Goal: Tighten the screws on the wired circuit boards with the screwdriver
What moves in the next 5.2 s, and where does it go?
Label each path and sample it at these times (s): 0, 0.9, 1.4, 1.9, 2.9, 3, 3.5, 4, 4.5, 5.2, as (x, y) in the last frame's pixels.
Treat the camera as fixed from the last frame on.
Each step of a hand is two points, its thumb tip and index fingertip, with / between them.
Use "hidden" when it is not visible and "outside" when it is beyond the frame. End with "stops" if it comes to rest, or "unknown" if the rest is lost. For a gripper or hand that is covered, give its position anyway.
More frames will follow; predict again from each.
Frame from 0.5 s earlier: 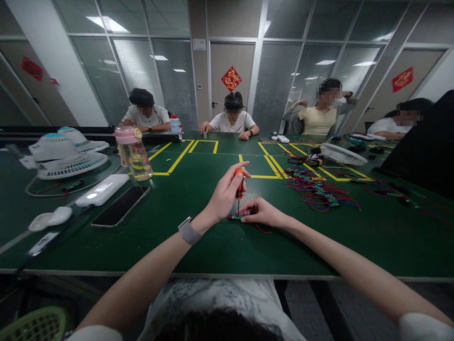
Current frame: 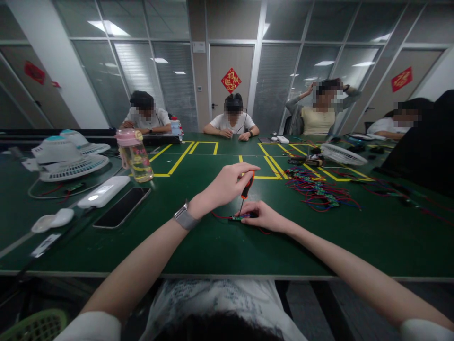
left hand: (254, 175)/(263, 174) (246, 175)/(255, 169) (248, 178)/(256, 174) (242, 173)/(252, 169) (244, 175)/(250, 169) (245, 175)/(250, 171) (245, 175)/(252, 169) (241, 173)/(251, 165) stops

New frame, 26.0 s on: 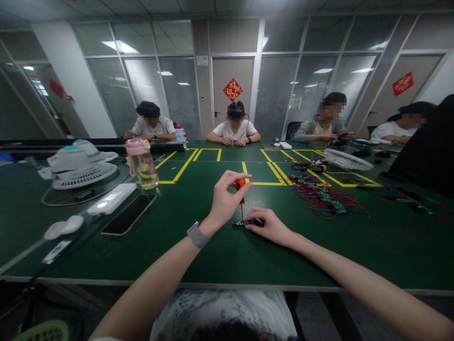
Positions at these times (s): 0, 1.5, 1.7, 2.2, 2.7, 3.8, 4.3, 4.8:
left hand: (251, 184)/(252, 176) (243, 179)/(254, 170) (252, 185)/(252, 175) (251, 184)/(251, 174) (251, 185)/(252, 173) (251, 185)/(251, 175) (250, 183)/(251, 177) (245, 181)/(250, 177)

